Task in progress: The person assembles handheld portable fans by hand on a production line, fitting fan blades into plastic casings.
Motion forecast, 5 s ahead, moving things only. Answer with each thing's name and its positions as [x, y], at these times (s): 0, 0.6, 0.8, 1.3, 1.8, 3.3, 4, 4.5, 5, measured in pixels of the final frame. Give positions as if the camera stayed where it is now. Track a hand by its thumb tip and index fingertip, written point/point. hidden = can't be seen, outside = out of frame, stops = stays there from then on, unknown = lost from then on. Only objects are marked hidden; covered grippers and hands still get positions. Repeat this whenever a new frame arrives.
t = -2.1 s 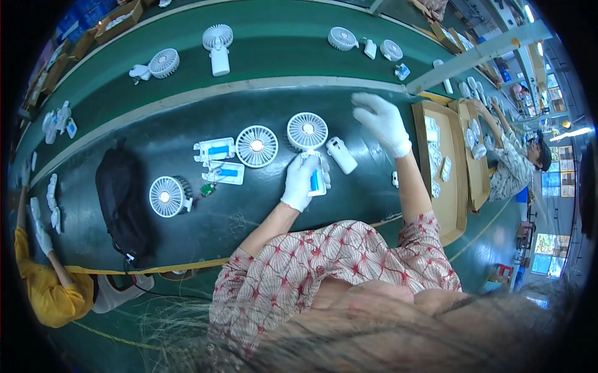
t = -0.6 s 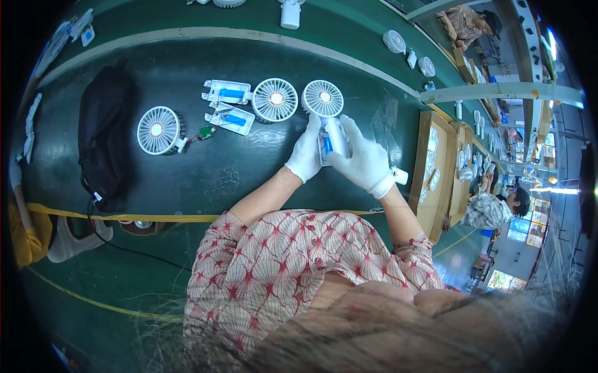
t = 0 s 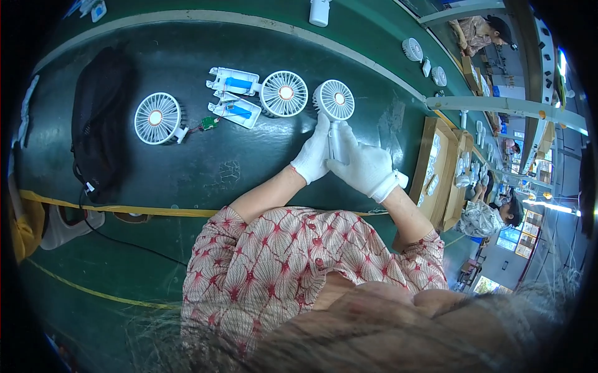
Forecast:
white handheld fan: [335, 114] [332, 117] [333, 113] [338, 120] [338, 121] [408, 46] [434, 66] stops
white handheld fan: outside outside outside outside outside outside [327, 14] [382, 125] [377, 140]
left hand: [318, 115]/[345, 122] [341, 134]/[342, 129] [333, 125]/[340, 122] [338, 143]/[344, 135] [338, 143]/[345, 133] [331, 132]/[334, 120] [328, 129]/[330, 117] [346, 152]/[343, 119] [330, 128]/[346, 137]
right hand: [332, 162]/[348, 123] [327, 175]/[342, 135] [322, 167]/[341, 126] [328, 156]/[335, 150] [325, 157]/[334, 140] [398, 64]/[405, 53] [327, 21]/[359, 7] [395, 121]/[423, 100] [408, 141]/[406, 114]

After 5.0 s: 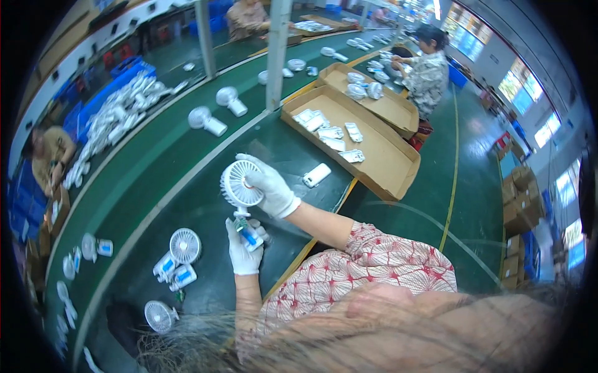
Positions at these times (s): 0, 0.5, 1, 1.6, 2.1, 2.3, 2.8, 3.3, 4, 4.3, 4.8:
white handheld fan: [243, 198] [222, 223] [216, 229] [198, 250] [200, 263] [201, 263] [208, 237] [211, 232] [222, 228] [224, 226] [214, 229]
left hand: [228, 223]/[245, 212] [267, 222]/[264, 210] [256, 215]/[268, 216] [241, 213]/[252, 213] [237, 211]/[253, 208] [237, 210]/[255, 206] [239, 215]/[260, 215] [238, 217]/[261, 218] [276, 224]/[267, 215] [277, 220]/[262, 215] [243, 215]/[248, 207]
right hand: [249, 174]/[238, 158] [245, 186]/[235, 170] [242, 190]/[235, 176] [259, 217]/[242, 216] [258, 217]/[245, 220] [257, 214]/[246, 216] [261, 214]/[250, 212] [262, 218]/[252, 217] [266, 222]/[254, 221] [268, 227]/[253, 224] [254, 217]/[235, 210]

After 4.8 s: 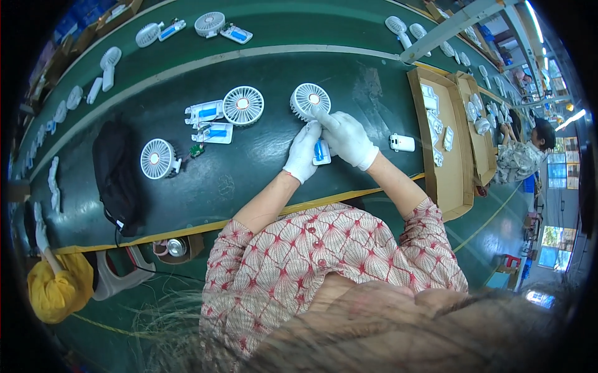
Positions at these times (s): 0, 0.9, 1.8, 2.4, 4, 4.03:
white handheld fan: [313, 117] [303, 114] [283, 110] [284, 112] [298, 98] [298, 98]
white handle cover: [402, 143] [346, 116] [318, 131] [324, 141] [316, 129] [315, 129]
left hand: [317, 122]/[325, 119] [312, 121]/[320, 124] [294, 114]/[320, 112] [314, 120]/[327, 118] [313, 124]/[315, 109] [314, 124]/[316, 112]
right hand: [326, 132]/[316, 112] [348, 133]/[352, 110] [319, 148]/[321, 112] [323, 165]/[326, 123] [318, 143]/[313, 136] [317, 143]/[313, 139]

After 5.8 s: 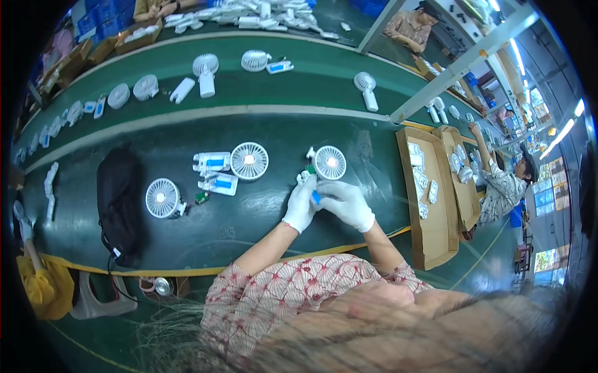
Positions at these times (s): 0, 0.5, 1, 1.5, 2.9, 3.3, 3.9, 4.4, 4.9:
white handheld fan: [323, 172] [326, 169] [315, 202] [334, 181] [321, 183] [321, 185] stops
left hand: [314, 178]/[320, 174] [311, 179]/[319, 178] [327, 211]/[334, 195] [334, 202]/[336, 195] [315, 181]/[328, 193] [316, 183]/[329, 196] [315, 184]/[328, 196] [331, 200]/[334, 199] [335, 212]/[327, 197]
right hand: [327, 192]/[325, 184] [339, 168]/[336, 153] [327, 216]/[319, 176] [344, 168]/[343, 148] [329, 202]/[321, 193] [331, 200]/[328, 191] [333, 199]/[328, 190] [333, 201]/[328, 195] [329, 209]/[323, 199]

